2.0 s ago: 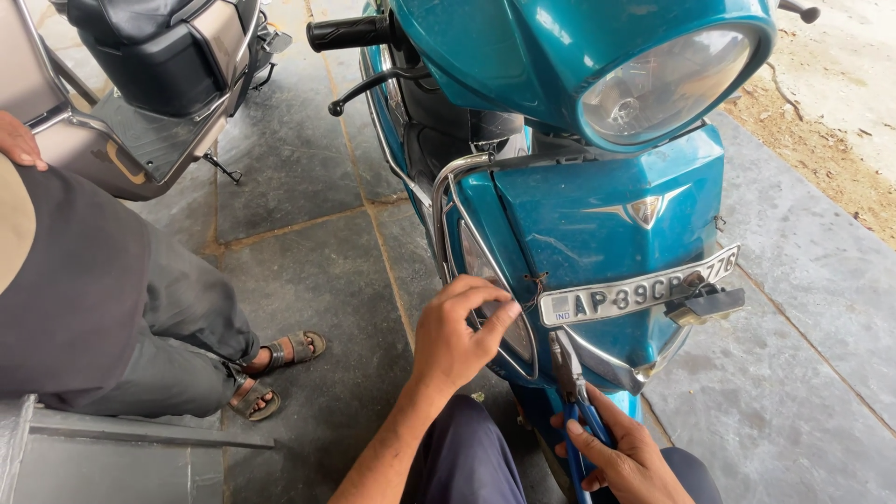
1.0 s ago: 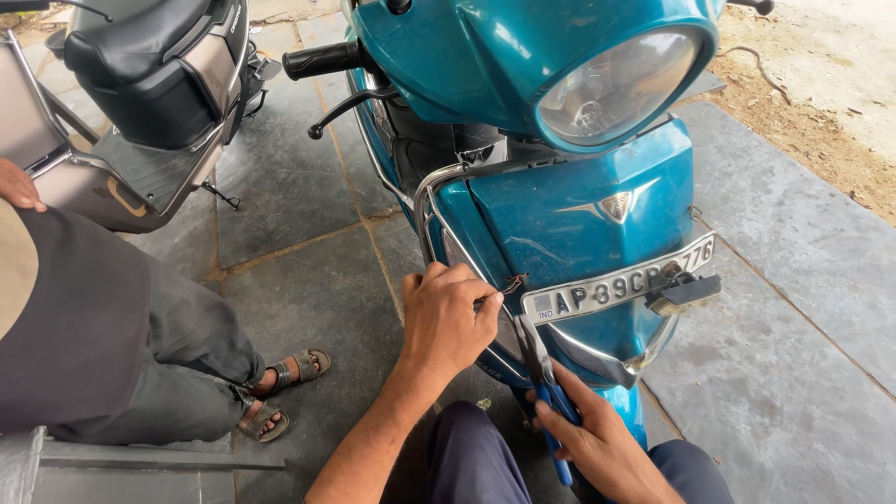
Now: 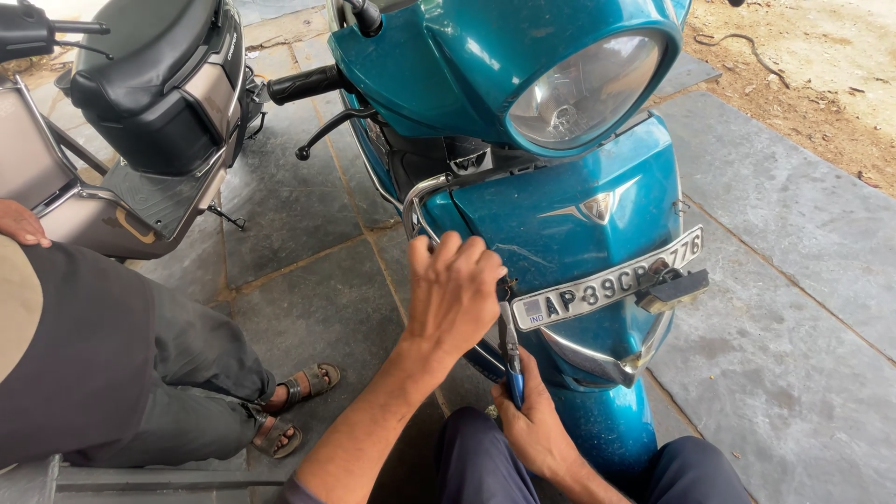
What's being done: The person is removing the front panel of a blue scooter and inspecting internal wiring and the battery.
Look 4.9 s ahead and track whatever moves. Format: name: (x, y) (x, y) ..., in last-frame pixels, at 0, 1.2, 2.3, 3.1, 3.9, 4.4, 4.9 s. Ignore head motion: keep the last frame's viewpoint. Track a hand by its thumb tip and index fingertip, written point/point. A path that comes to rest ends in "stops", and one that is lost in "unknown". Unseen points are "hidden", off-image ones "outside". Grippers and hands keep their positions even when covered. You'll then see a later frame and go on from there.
blue-handled pliers: (512, 361) (554, 360) (509, 459) (504, 487) (488, 468) (483, 444) (500, 376)
blue scooter front panel with number plate: (580, 249) (580, 249) (580, 249) (574, 256) (584, 276) (590, 271) (582, 263)
left hand: (496, 265)/(488, 276) (471, 273)/(480, 269) (500, 410)/(515, 416) (518, 442)/(504, 448) (507, 430)/(491, 435) (506, 417)/(494, 417) (505, 325)/(497, 304)
right hand: (495, 390)/(507, 344) (539, 380)/(548, 321) (534, 450)/(526, 407) (582, 298)/(575, 286) (598, 332)/(588, 319) (605, 324)/(595, 309) (608, 328)/(590, 286)

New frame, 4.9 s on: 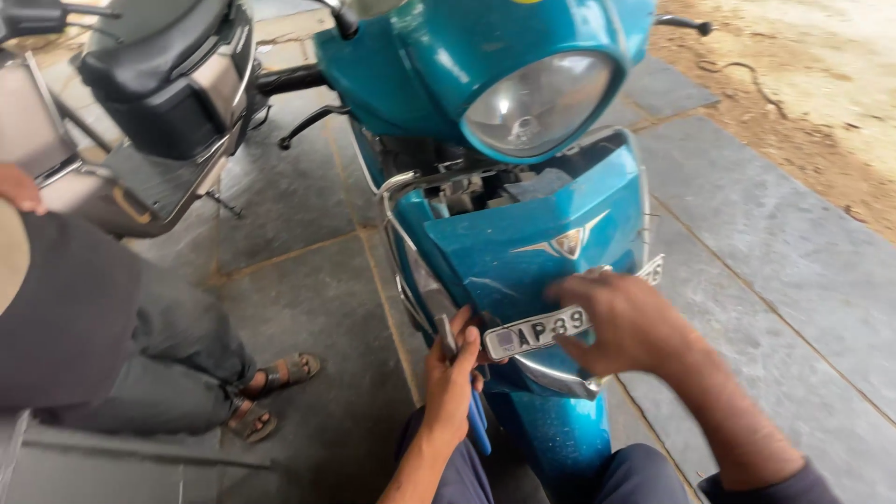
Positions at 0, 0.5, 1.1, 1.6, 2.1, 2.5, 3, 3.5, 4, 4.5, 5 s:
blue-handled pliers: (462, 378) (475, 362) (473, 351) (485, 343) (478, 342) (478, 338) (478, 336) (467, 341) (460, 345) (463, 374) (452, 369)
blue scooter front panel with number plate: (549, 273) (562, 284) (557, 275) (548, 271) (545, 270) (547, 265) (548, 266) (572, 298) (603, 310) (578, 295) (591, 296)
left hand: (469, 328)/(467, 307) (494, 315)/(496, 325) (508, 325)/(495, 327) (517, 319)/(504, 310) (512, 323)/(501, 310) (516, 317)/(505, 310) (516, 318)/(508, 304) (503, 325)/(494, 315) (506, 335)/(501, 309) (500, 347)/(491, 316) (519, 370)/(469, 318)
right hand: (568, 338)/(554, 296) (591, 338)/(613, 301) (594, 318)/(633, 305) (654, 244)/(651, 240) (657, 240)/(653, 238) (660, 230)/(654, 227) (648, 224)/(646, 235) (696, 229)/(651, 237) (755, 255)/(715, 267) (713, 187)/(675, 204) (712, 227)/(680, 244)

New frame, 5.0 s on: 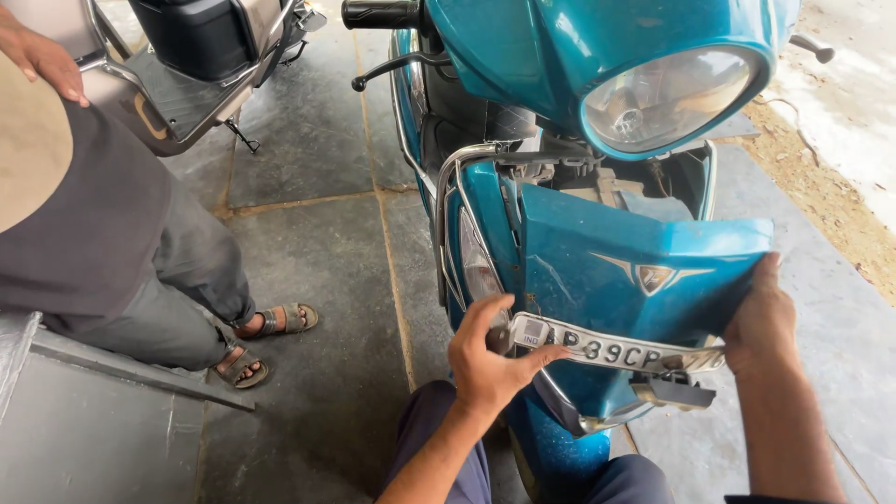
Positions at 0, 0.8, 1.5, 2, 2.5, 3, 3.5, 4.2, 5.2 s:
blue-handled pliers: (497, 347) (475, 299) (451, 359) (426, 459) (492, 492) outside (554, 497) (573, 433) (575, 435)
blue scooter front panel with number plate: (637, 301) (631, 314) (624, 375) (637, 457) (737, 487) (723, 470) (663, 439) (681, 429) (691, 441)
left hand: (569, 360)/(523, 299) (513, 269)/(500, 280) (498, 349)/(475, 310) (459, 461)/(462, 428) outside outside outside/(606, 502) (616, 429)/(596, 402) (605, 406)/(593, 424)
right hand: (775, 255)/(733, 266) (771, 299)/(724, 288) (828, 367)/(765, 325) (844, 485)/(804, 478) outside (879, 487)/(846, 500) (803, 467)/(774, 445) (745, 435)/(745, 442) (653, 435)/(653, 430)

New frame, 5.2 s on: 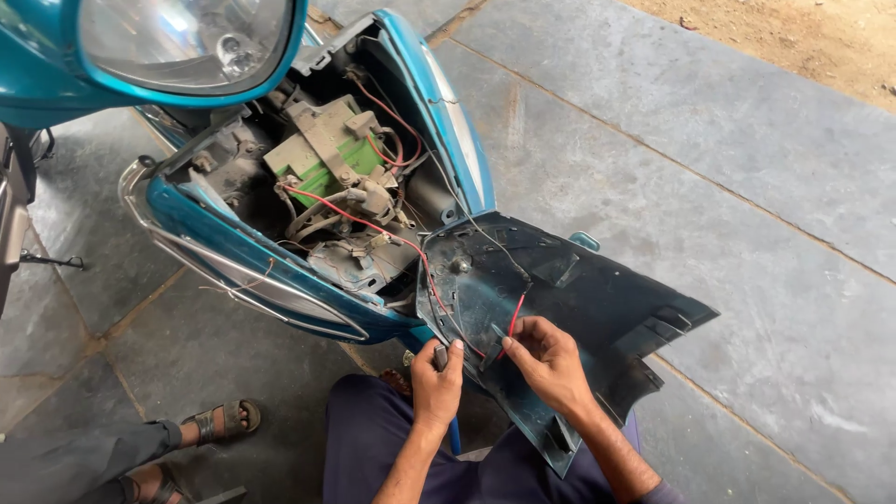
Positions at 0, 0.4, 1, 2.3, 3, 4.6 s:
blue-handled pliers: (445, 385) (447, 391) (450, 392) (472, 395) (507, 379) (474, 352)
blue scooter front panel with number plate: (560, 315) (559, 320) (551, 316) (546, 292) (533, 283) (588, 287)
left hand: (459, 341)/(460, 362) (461, 341)/(459, 365) (469, 337)/(471, 341) (486, 326)/(487, 345) (536, 344)/(522, 350) (471, 321)/(465, 321)
right hand: (507, 341)/(510, 334) (511, 350)/(517, 339) (513, 355)/(518, 340) (511, 354)/(524, 318) (535, 340)/(542, 319) (670, 324)/(675, 301)

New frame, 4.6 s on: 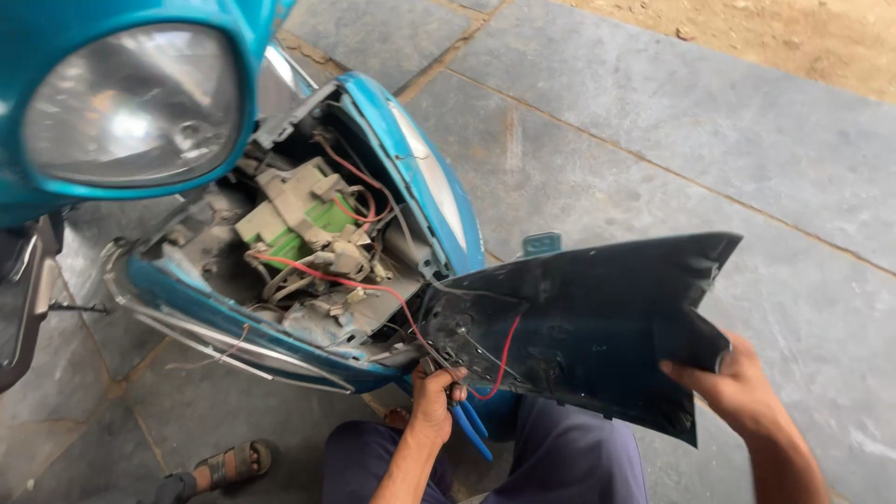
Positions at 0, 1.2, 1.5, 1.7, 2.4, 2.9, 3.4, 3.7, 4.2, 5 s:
blue-handled pliers: (462, 406) (453, 413) (451, 416) (448, 421) (507, 407) (522, 364) (496, 405) (488, 432) (448, 484) (394, 427)
blue scooter front panel with number plate: (581, 329) (493, 429) (642, 362) (613, 324) (569, 285) (572, 271) (574, 271) (575, 270) stops
left hand: (458, 372)/(452, 372) (484, 398)/(487, 388) (469, 380)/(471, 376) (472, 380)/(465, 386) (540, 407)/(508, 334) (557, 372)/(536, 298) (525, 415)/(511, 356) (518, 444)/(500, 373) (434, 419)/(438, 392) (352, 378)/(366, 390)

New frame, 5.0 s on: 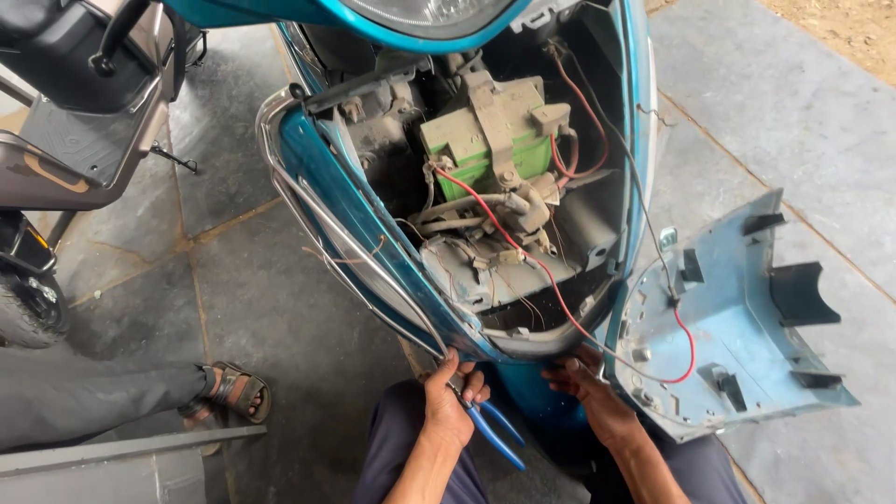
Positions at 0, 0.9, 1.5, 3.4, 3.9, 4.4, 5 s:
blue-handled pliers: (480, 417) (470, 417) (476, 416) hidden hidden (512, 441) (496, 435)
left hand: (451, 349)/(459, 365) (469, 358)/(467, 368) (465, 357)/(463, 368) unknown
right hand: (572, 360)/(561, 345) (583, 362)/(571, 361) (581, 364)/(568, 361) unknown

